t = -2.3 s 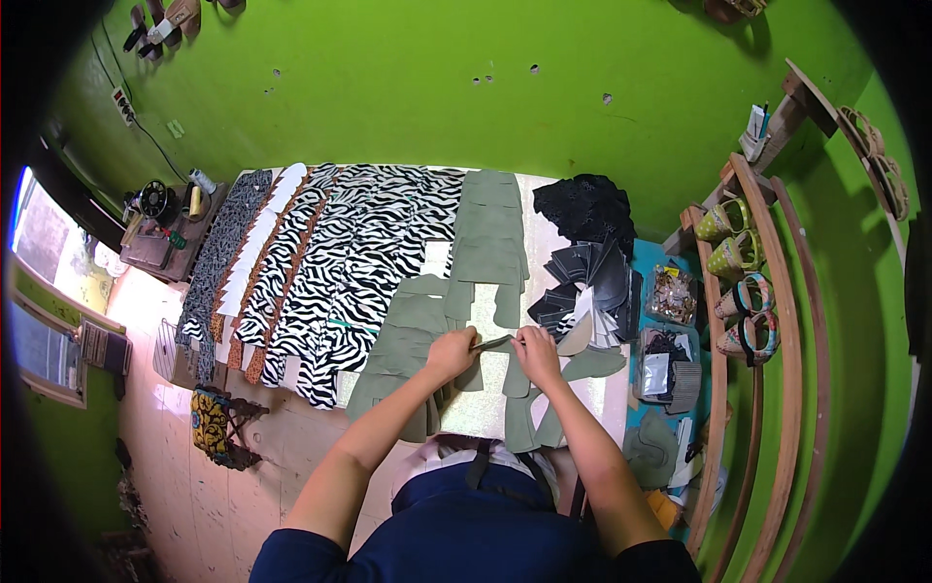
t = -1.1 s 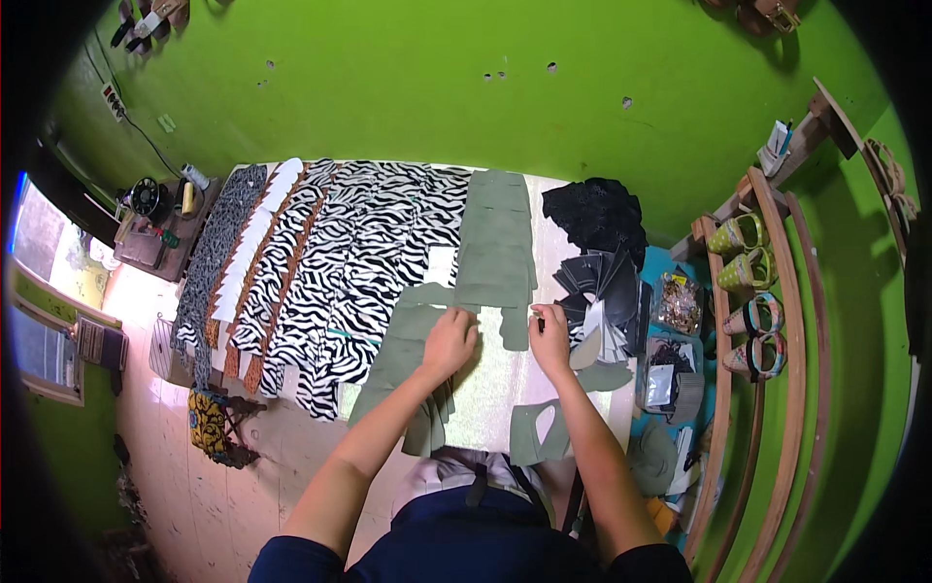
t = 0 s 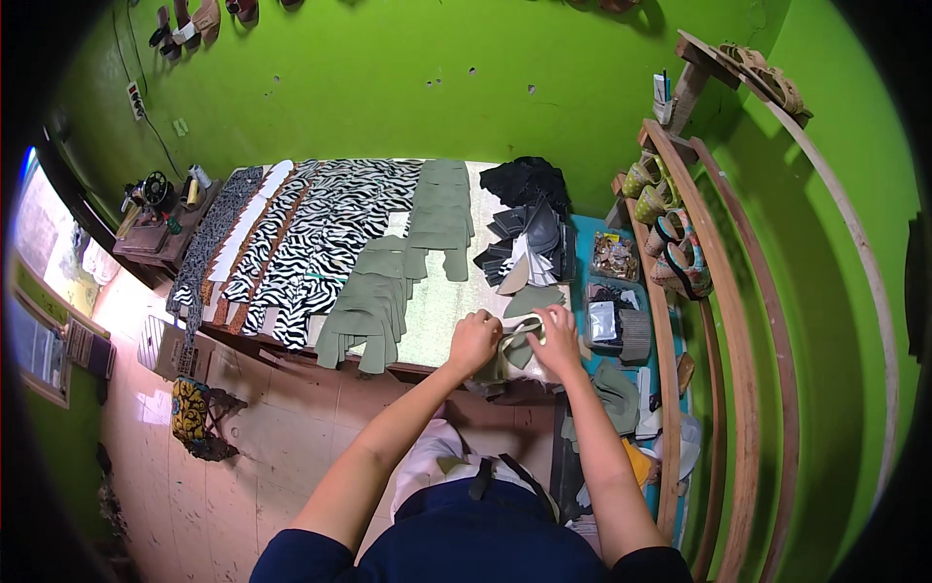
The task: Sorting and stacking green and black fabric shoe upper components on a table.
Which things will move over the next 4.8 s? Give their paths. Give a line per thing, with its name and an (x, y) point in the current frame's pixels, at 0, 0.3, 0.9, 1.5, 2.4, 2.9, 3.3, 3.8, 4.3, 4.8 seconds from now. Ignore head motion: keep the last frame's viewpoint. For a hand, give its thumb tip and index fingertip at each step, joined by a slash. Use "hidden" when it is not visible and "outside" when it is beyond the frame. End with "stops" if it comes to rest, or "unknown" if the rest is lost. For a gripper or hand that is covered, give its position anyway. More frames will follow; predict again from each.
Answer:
green U-shaped shoe upper: (515, 326) (503, 330) (454, 280) (456, 270) (443, 250) (443, 250) (443, 250) (443, 250) (443, 264) (437, 251)
green half-moon fabric piece: (533, 299) (533, 299) (533, 299) (519, 306) (488, 284) (457, 281) (454, 296) (453, 291) (448, 277) (434, 244)
left hand: (499, 334)/(497, 329) (496, 322)/(492, 317) (436, 285)/(432, 281) (457, 294)/(458, 284) (470, 280)/(473, 286) (459, 277)/(461, 272) (440, 288)/(435, 288) (436, 300)/(432, 293) (431, 287)/(423, 281) (430, 275)/(425, 264)
right hand: (532, 334)/(537, 314) (515, 331)/(515, 323) (472, 299)/(474, 297) (528, 288)/(532, 285) (502, 289)/(501, 284) (471, 275)/(471, 262) (463, 291)/(466, 290) (463, 297)/(474, 288) (464, 276)/(470, 272) (478, 262)/(483, 254)

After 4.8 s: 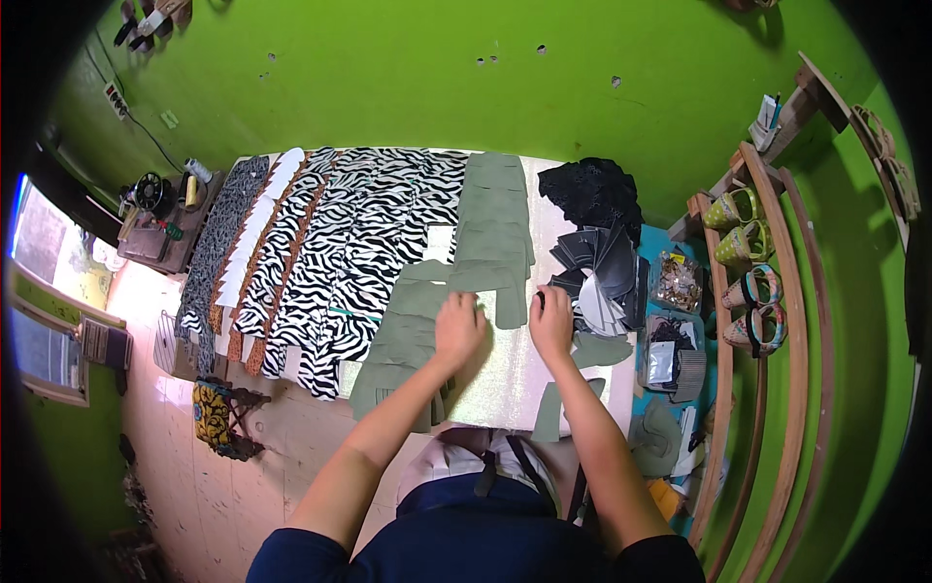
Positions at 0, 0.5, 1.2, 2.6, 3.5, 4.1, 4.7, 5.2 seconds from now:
green U-shaped shoe upper: (555, 394) (570, 386) (520, 365) (508, 365) stops
green half-moon fabric piece: (600, 350) (600, 350) (600, 350) (585, 358) (511, 354) stops
left hand: (479, 311)/(472, 297) (554, 387)/(551, 374) (495, 353)/(488, 350) (558, 362)/(560, 357) (494, 352)/(489, 348) (488, 356)/(480, 352) (489, 363)/(484, 359) (494, 361)/(498, 339)
right hand: (537, 298)/(542, 288) (591, 379)/(602, 363) (537, 365)/(536, 356) (590, 358)/(584, 350) (523, 357)/(529, 356) (516, 361)/(532, 362) (520, 367)/(535, 366) (523, 364)/(532, 348)

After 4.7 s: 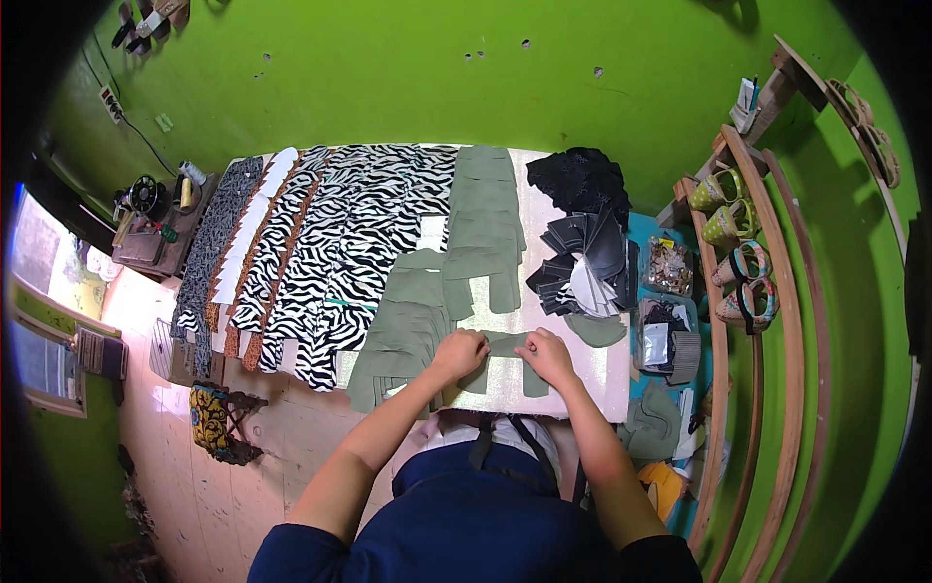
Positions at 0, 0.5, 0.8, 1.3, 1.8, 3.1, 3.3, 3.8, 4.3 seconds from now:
green U-shaped shoe upper: (505, 351) (507, 351) (504, 349) (483, 287) stops
green half-moon fabric piece: (504, 343) (507, 342) (505, 340) (480, 276) (478, 268) stops
green half-moon fabric piece: (596, 329) (596, 329) (596, 329) (596, 329) (596, 329) (582, 347) (566, 352) (542, 354) (557, 365)
green half-moon fabric piece: hidden hidden hidden hidden hidden (588, 327) (588, 327) (581, 327) (547, 341)
left hand: (487, 350)/(481, 347) (491, 348)/(494, 325) (489, 345)/(483, 339) (462, 289)/(449, 291) (485, 319)/(480, 290) (560, 352)/(556, 331) (565, 350)/(548, 328) (537, 345)/(530, 342) (528, 324)/(542, 334)
right hand: (517, 353)/(532, 352) (520, 350)/(529, 334) (520, 347)/(525, 338) (503, 276)/(509, 266) (486, 318)/(486, 292) (584, 356)/(594, 346) (568, 360)/(569, 354) (596, 329)/(623, 307) (568, 345)/(569, 332)

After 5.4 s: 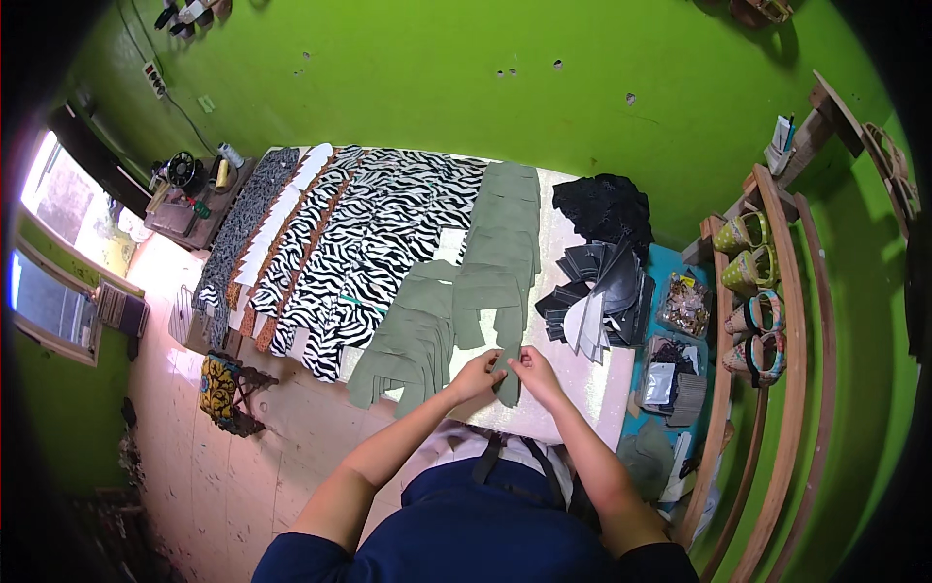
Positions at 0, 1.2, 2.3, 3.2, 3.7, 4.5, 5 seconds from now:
green half-moon fabric piece: (507, 388) (575, 378) (558, 356) (572, 373) stops
black U-shaped shoe upper: hidden hidden hidden hidden (626, 161) (649, 142) (588, 210)
left hand: (508, 373)/(506, 355) (459, 285)/(459, 282) (538, 374)/(540, 360) (564, 278)/(563, 255) (577, 242)/(577, 216) (585, 179)/(582, 185) (501, 224)/(514, 232)
right hand: (509, 361)/(514, 356) (505, 295)/(499, 279) (546, 372)/(553, 351) (601, 263)/(601, 266) (623, 218)/(633, 212) (608, 197)/(611, 179) (586, 240)/(579, 227)

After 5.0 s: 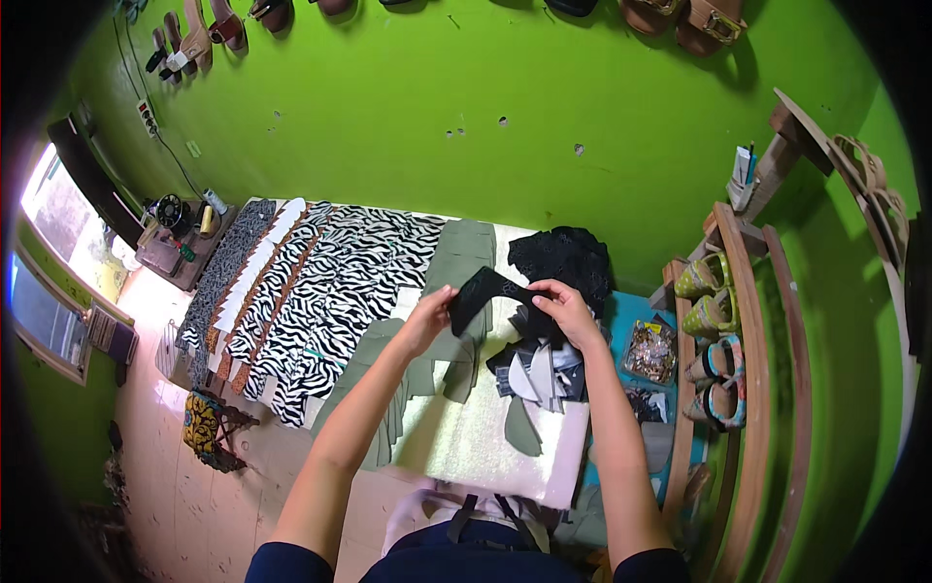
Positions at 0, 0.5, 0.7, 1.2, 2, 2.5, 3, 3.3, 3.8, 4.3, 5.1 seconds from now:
black U-shaped shoe upper: (492, 287) (418, 476) (429, 489) (458, 487) (455, 490) (455, 490) (455, 490) (455, 490) (455, 490) (455, 490) (442, 450)
zebra-print half-moon piece: hidden hidden hidden hidden hidden hidden hidden hidden (515, 382) (466, 436) (461, 434)
left hand: (449, 287)/(463, 294) (442, 421)/(443, 424) (445, 433)/(445, 432) (476, 433)/(470, 418) (520, 437)/(519, 427) (522, 423)/(522, 418) (523, 434)/(526, 438) (515, 428)/(519, 420) (488, 410)/(487, 400) (457, 436)/(446, 435) (448, 437)/(443, 428)
right hand: (533, 300)/(527, 287) (488, 422)/(488, 410) (488, 442)/(493, 429) (516, 431)/(542, 410) (535, 439)/(539, 434) (553, 421)/(551, 418) (531, 446)/(530, 438) (554, 414)/(556, 403) (538, 386)/(536, 380) (484, 441)/(490, 432) (480, 440)/(489, 430)

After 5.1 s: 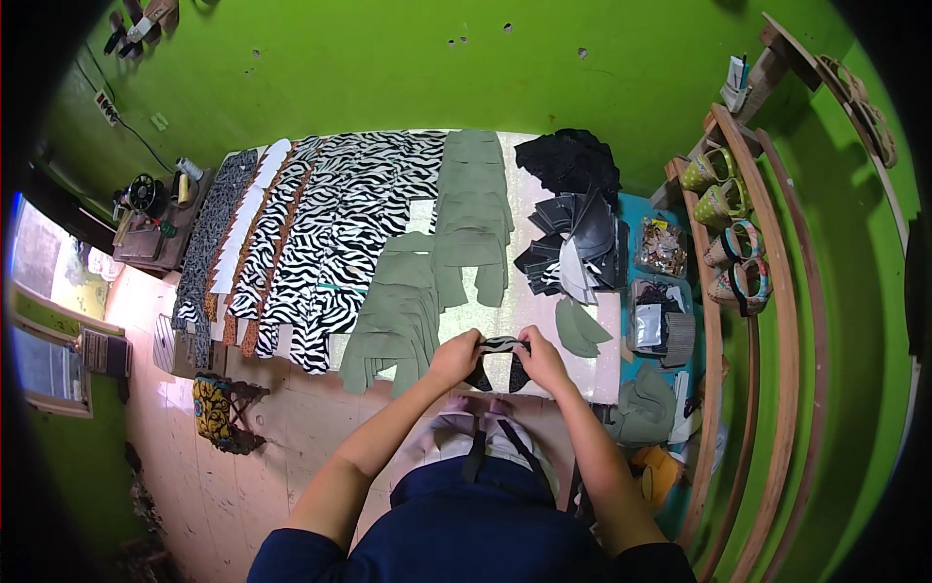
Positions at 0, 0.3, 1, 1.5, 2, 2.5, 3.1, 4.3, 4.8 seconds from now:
black U-shaped shoe upper: (501, 351) (471, 324) (485, 320) (495, 328) stops
zebra-print half-moon piece: (498, 344) (473, 320) stops
black U-shaped shoe upper: hidden hidden hidden hidden (573, 165) (575, 160) (561, 155) (536, 295) (533, 343)
left hand: (484, 350)/(477, 341) (453, 325)/(447, 314) (462, 326)/(464, 320) (545, 219)/(543, 212) (574, 164)/(586, 152) (576, 156)/(582, 143) (545, 180)/(545, 173) (517, 301)/(513, 303) (509, 327)/(507, 318)
right hand: (516, 349)/(523, 337) (496, 329)/(505, 308) (501, 328)/(498, 321) (600, 200)/(600, 194) (588, 178)/(597, 165) (588, 163)/(593, 160) (581, 175)/(591, 149) (566, 293)/(563, 288) (569, 318)/(579, 305)

